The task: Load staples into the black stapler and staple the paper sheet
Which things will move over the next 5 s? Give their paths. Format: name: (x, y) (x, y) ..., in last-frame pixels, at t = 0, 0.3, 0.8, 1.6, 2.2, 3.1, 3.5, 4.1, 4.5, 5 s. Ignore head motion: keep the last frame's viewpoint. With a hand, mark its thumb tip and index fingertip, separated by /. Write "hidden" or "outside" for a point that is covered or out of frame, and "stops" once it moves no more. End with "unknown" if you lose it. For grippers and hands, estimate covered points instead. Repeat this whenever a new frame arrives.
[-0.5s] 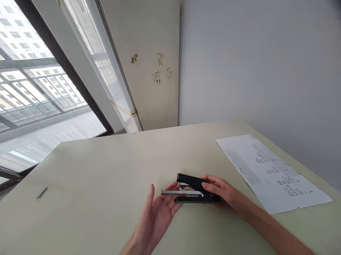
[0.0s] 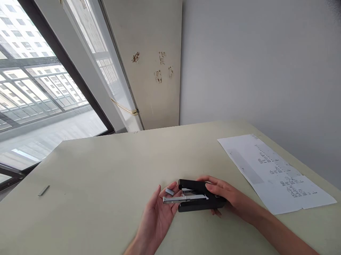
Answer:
black stapler with orange button: (198, 196) (199, 172) (172, 165) (161, 168) (137, 153) stops
short silver staple strip: (169, 191) (169, 197) (147, 195) (142, 191) (138, 190) (219, 157) (220, 158) stops
left hand: (163, 185)/(174, 183) (168, 188)/(176, 189) (154, 184)/(155, 183) (153, 182)/(146, 171) (136, 178)/(144, 175) (147, 179)/(156, 177) (151, 181)/(153, 183) (157, 185)/(155, 182) (158, 185)/(157, 183) (159, 185)/(158, 183)
right hand: (205, 183)/(195, 183) (203, 178)/(198, 171) (176, 170)/(173, 162) (164, 173)/(161, 165) (144, 158)/(142, 149) (218, 159)/(219, 160) (215, 165)/(212, 162) (202, 178)/(202, 183) stops

